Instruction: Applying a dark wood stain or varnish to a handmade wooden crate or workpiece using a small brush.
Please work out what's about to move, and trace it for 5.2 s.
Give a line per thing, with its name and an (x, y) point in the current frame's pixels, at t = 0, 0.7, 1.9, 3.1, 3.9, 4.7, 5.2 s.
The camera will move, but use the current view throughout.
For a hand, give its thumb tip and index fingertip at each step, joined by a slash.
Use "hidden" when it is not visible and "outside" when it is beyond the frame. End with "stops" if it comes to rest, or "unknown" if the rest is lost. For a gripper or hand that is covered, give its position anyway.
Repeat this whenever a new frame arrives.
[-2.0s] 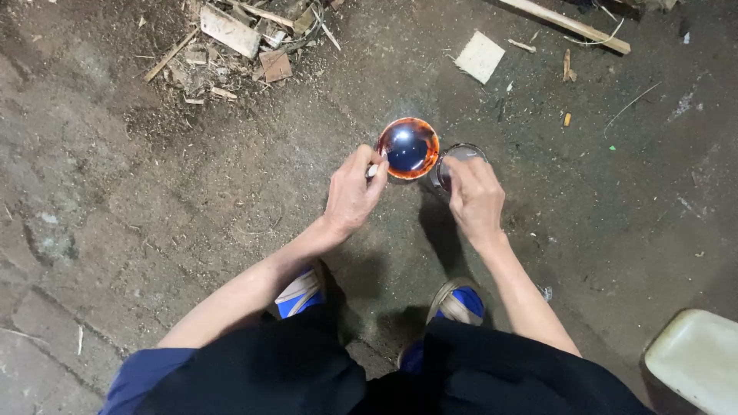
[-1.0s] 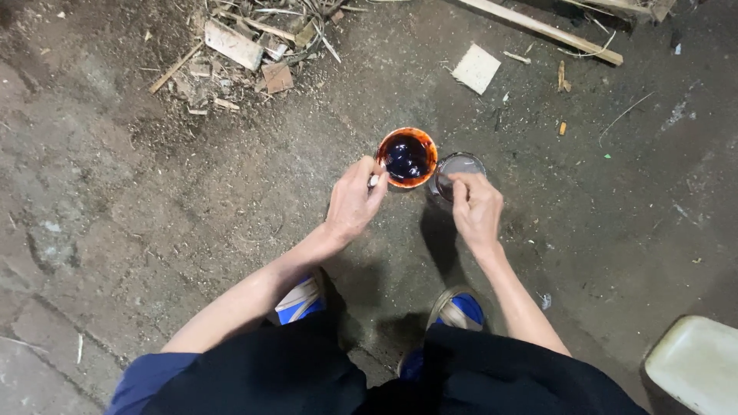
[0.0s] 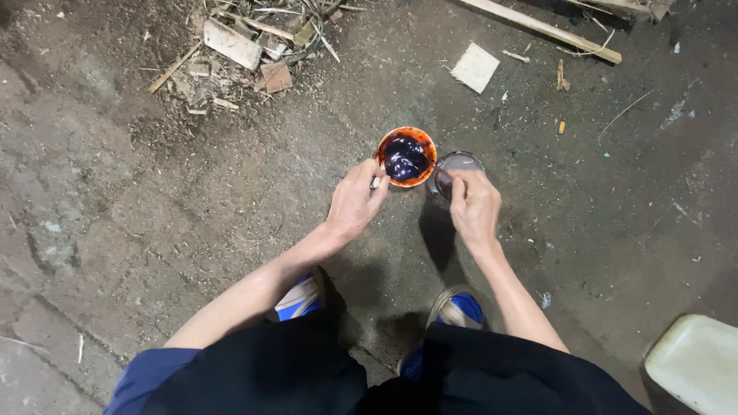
stain-coated metal spoon: (438, 169) (433, 169) (439, 170) (429, 170) (439, 173) (457, 160) (457, 163)
left hand: (388, 179)/(381, 178) (385, 180)/(386, 174) (392, 185)/(386, 184) (389, 196)/(387, 192) (385, 193)/(383, 189) (386, 180)/(380, 176) (382, 183)/(378, 179)
right hand: (457, 180)/(448, 176) (445, 177)/(435, 172) (454, 177)/(445, 173) (441, 175)/(432, 174) (460, 181)/(451, 175) (489, 174)/(478, 168) (483, 189)/(474, 181)

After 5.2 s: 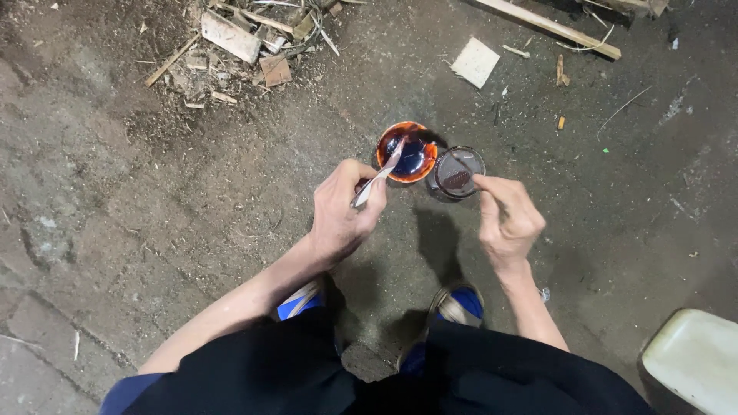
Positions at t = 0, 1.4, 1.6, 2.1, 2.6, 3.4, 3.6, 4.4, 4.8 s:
stain-coated metal spoon: (458, 160) (459, 157) (455, 155) (433, 162) (434, 170) (446, 165) (436, 165) (440, 168) (436, 177)
left hand: (383, 180)/(378, 176) (382, 180)/(377, 179) (382, 180)/(375, 179) (381, 181)/(373, 182) (373, 190)/(366, 189) (382, 190)/(375, 192) (384, 188)/(381, 188) (380, 189)/(380, 183) (382, 195)/(381, 183)
right hand: (484, 186)/(476, 178) (485, 176)/(476, 167) (487, 187)/(477, 175) (437, 176)/(428, 167) (447, 186)/(438, 175) (470, 180)/(462, 168) (457, 188)/(451, 172) stops

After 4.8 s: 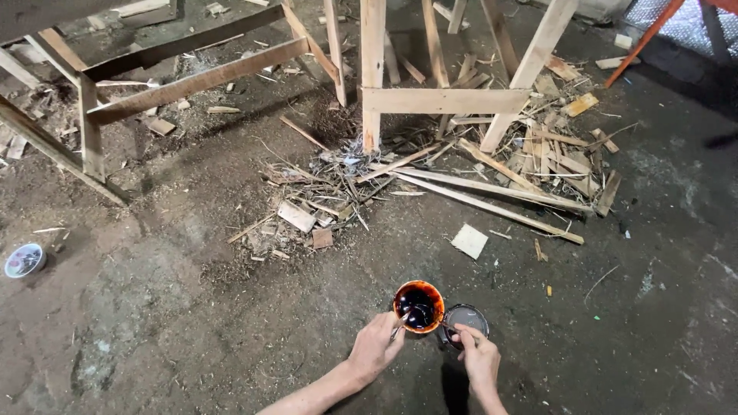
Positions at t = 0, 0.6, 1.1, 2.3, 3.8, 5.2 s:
stain-coated metal spoon: (446, 327) (453, 320) (439, 315) (456, 326) (456, 315) (442, 326)
left hand: (399, 334)/(399, 322) (397, 330)/(392, 328) (403, 333)/(397, 331) (404, 335)/(398, 335) (403, 336)/(399, 336) (403, 341)/(398, 341)
right hand: (465, 335)/(457, 328) (471, 331)/(464, 321) (446, 326)/(438, 317) (470, 334)/(462, 326) (475, 331)/(467, 321) (451, 337)/(440, 329)

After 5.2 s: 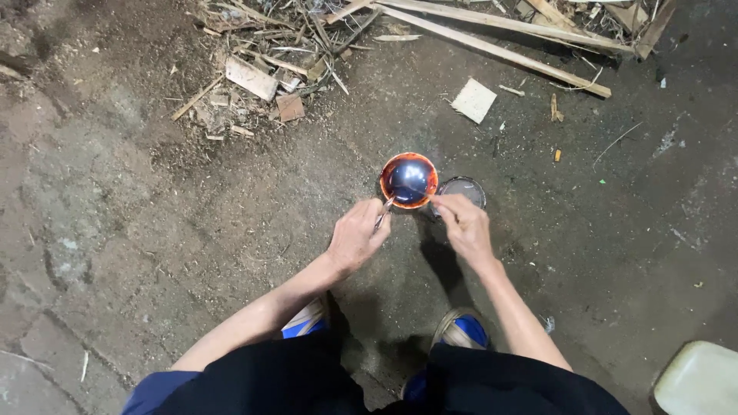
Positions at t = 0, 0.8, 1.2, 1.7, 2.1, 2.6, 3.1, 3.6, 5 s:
silver metal knife: (385, 207) (386, 204) (387, 197) (397, 198) (393, 203) (379, 189) (392, 204) stops
stain-coated metal spoon: (430, 196) (437, 202) (457, 194) (470, 181) (453, 187) (447, 185) (454, 192) stops
left hand: (386, 217)/(380, 217) (385, 214)/(379, 216) (384, 208)/(379, 210) (392, 210)/(388, 211) (394, 212)/(388, 212) (378, 204)/(377, 190) (363, 213)/(360, 187) (371, 194)/(387, 207) (404, 201)/(397, 144)
right hand: (440, 207)/(429, 199) (456, 207)/(448, 202) (477, 200)/(468, 191) (500, 201)/(489, 189) (475, 206)/(464, 197) (462, 201)/(468, 182) (463, 220)/(484, 195) (467, 229)/(467, 216) (498, 255)/(494, 243)

